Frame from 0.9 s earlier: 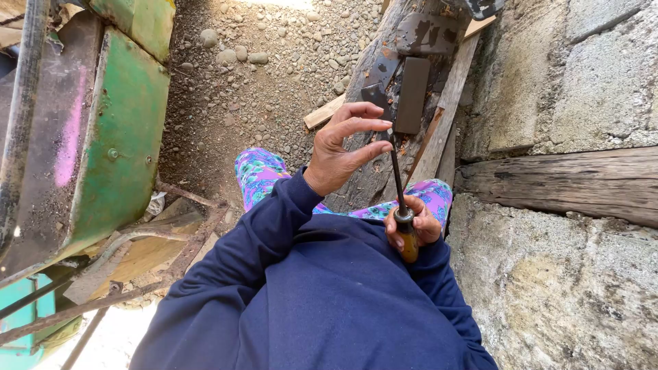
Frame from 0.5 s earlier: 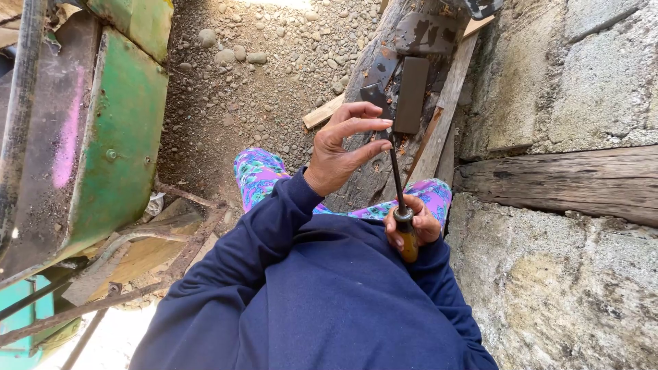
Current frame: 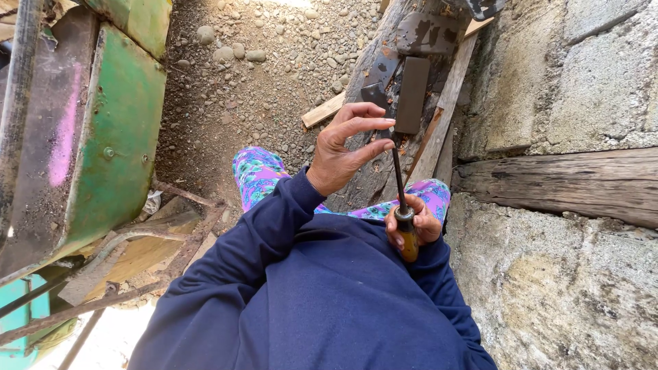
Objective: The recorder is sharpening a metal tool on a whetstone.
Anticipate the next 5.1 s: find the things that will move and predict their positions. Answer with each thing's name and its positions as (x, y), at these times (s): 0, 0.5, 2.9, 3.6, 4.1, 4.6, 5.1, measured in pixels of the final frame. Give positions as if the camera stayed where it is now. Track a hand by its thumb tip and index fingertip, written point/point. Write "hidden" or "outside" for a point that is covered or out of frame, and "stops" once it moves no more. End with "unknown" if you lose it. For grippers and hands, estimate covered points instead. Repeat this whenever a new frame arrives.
screwdriver with yellow and black handle: (402, 203) (407, 209) (400, 177) (403, 165) (407, 167) (405, 168) (401, 173)
left hand: (389, 150)/(390, 124) (399, 173)/(401, 158) unknown
right hand: (418, 221)/(403, 196) (422, 226)/(407, 203) (402, 191)/(398, 169) (391, 178)/(408, 164) (392, 180)/(410, 170) stops

